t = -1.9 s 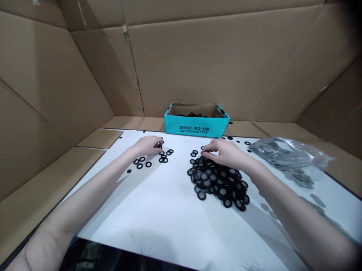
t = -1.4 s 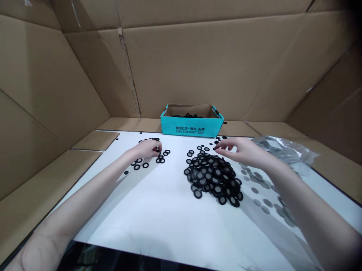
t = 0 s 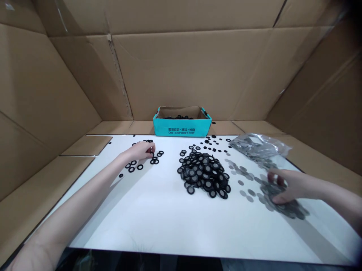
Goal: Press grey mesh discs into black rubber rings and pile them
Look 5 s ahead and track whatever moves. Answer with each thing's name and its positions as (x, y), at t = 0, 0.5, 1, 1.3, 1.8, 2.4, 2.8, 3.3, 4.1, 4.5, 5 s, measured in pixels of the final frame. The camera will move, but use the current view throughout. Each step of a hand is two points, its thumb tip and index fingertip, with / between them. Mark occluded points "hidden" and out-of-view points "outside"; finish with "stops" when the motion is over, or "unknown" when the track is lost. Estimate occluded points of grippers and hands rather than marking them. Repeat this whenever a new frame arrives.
black rubber ring: hidden hidden hidden (152, 153) (177, 142) (180, 137) (181, 135) (182, 123) (181, 112) (181, 116) (182, 117)
grey mesh disc: hidden hidden (269, 171) (268, 168) (193, 142) (184, 135) (182, 133) (182, 120) (182, 113) (181, 116) (182, 117)
left hand: (155, 155)/(152, 153) (155, 156)/(152, 154) (155, 155)/(152, 153) (157, 153)/(152, 152) (178, 143)/(176, 137) (189, 146)/(187, 130) (187, 141)/(181, 133) (181, 122)/(179, 126) (184, 112)/(180, 119) (184, 115)/(181, 120) (184, 117)/(180, 122)

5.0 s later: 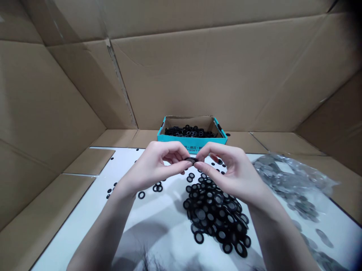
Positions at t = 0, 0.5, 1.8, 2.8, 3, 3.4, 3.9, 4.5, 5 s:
black rubber ring: (192, 160) (190, 157) (186, 158) (189, 152) (190, 152) (189, 155) (193, 154) (195, 155) (197, 160)
left hand: (195, 164)/(188, 167) (193, 159)/(189, 162) (189, 162)/(185, 166) (193, 154)/(188, 158) (194, 157)/(190, 158) (191, 159)/(187, 164) (200, 165)/(195, 152) (202, 163)/(202, 155) (202, 168)/(209, 162)
right hand: (195, 160)/(199, 167) (193, 157)/(198, 167) (191, 158)/(193, 165) (194, 154)/(201, 164) (197, 152)/(203, 164) (193, 155)/(197, 162) (195, 150)/(201, 160) (196, 153)/(192, 159) (195, 158)/(193, 138)

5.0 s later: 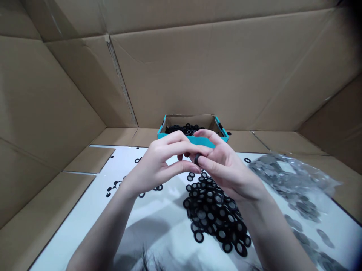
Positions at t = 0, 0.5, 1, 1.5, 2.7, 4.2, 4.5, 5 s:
black rubber ring: (199, 159) (197, 153) (196, 158) (197, 157) (204, 180) hidden hidden hidden
grey mesh disc: (199, 160) (198, 154) (196, 158) (197, 158) (204, 180) hidden hidden hidden
black rubber ring: hidden hidden hidden hidden hidden (158, 158) (175, 150) (199, 161)
grey mesh disc: hidden hidden hidden hidden hidden (285, 206) (266, 176) (205, 160)
left hand: (203, 167)/(210, 161) (199, 160)/(189, 157) (189, 158)/(182, 170) (196, 162)/(186, 167) (159, 159)/(157, 156) (162, 158)/(161, 155) (177, 153)/(173, 152) (207, 170)/(201, 166)
right hand: (197, 157)/(194, 136) (193, 151)/(201, 132) (194, 161)/(198, 145) (197, 158)/(198, 142) (208, 183)/(204, 182) (286, 205)/(287, 205) (264, 176)/(266, 174) (205, 154)/(209, 150)

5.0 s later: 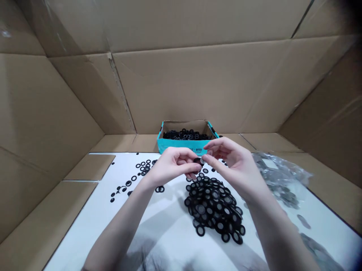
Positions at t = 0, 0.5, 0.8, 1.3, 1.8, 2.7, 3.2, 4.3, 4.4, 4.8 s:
black rubber ring: (198, 161) (195, 155) (195, 156) (195, 152) (195, 152) (190, 162) (191, 159) (191, 150) (191, 152) (188, 151)
grey mesh disc: (203, 160) (200, 155) (197, 155) (198, 152) (195, 150) (190, 161) (192, 158) (192, 150) (192, 152) (189, 151)
left hand: (205, 168)/(199, 166) (202, 159)/(197, 161) (199, 160)/(198, 155) (198, 155)/(194, 157) (193, 153)/(191, 142) (189, 162)/(191, 157) (192, 160)/(197, 150) (192, 151)/(189, 142) (192, 155)/(191, 148) (190, 155)/(189, 144)
right hand: (202, 155)/(205, 151) (200, 152)/(205, 150) (200, 151)/(204, 149) (199, 152)/(202, 146) (197, 154)/(201, 146) (198, 162)/(208, 153) (195, 159)/(203, 153) (196, 151)/(210, 147) (196, 153)/(214, 149) (194, 151)/(203, 145)

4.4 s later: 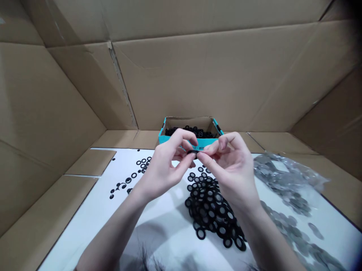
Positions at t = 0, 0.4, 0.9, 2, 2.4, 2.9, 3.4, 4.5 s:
black rubber ring: (194, 153) (191, 151) (196, 153) (189, 158) (192, 158) stops
grey mesh disc: (195, 153) (192, 151) (197, 153) (190, 158) (193, 158) stops
left hand: (195, 155)/(195, 148) (193, 155)/(192, 143) (199, 155)/(196, 145) (191, 160)/(194, 148) (193, 160)/(195, 154) (194, 158)/(197, 147) (189, 161)/(198, 151) (192, 159)/(198, 145)
right hand: (199, 153)/(220, 150) (198, 151)/(209, 145) (204, 151)/(216, 147) (197, 159)/(200, 154) (202, 155)/(212, 156) (201, 154)/(207, 149) (195, 158)/(197, 152) (200, 155)/(206, 148)

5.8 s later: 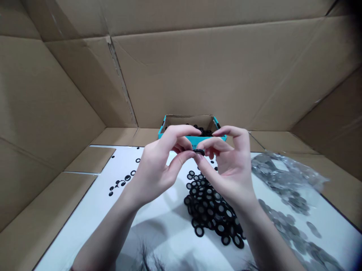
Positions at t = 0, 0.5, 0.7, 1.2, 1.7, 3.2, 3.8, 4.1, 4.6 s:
black rubber ring: (199, 152) (198, 154) (194, 158) (203, 154) (201, 158) (203, 153) stops
grey mesh disc: (199, 152) (198, 154) (194, 158) (203, 155) (201, 158) (203, 153) stops
left hand: (191, 152)/(200, 137) (188, 154)/(199, 139) (178, 157)/(205, 147) (194, 157)/(205, 140) (193, 159)/(216, 157) (195, 158)/(206, 143) (194, 157)/(211, 144) (193, 155)/(204, 142) (194, 156)/(207, 139)
right hand: (195, 154)/(214, 139) (198, 155)/(216, 139) (197, 160)/(204, 147) (202, 155)/(215, 141) (206, 161)/(208, 153) (204, 153)/(219, 140) (202, 156)/(214, 142) (203, 153)/(221, 142) (201, 154)/(213, 142)

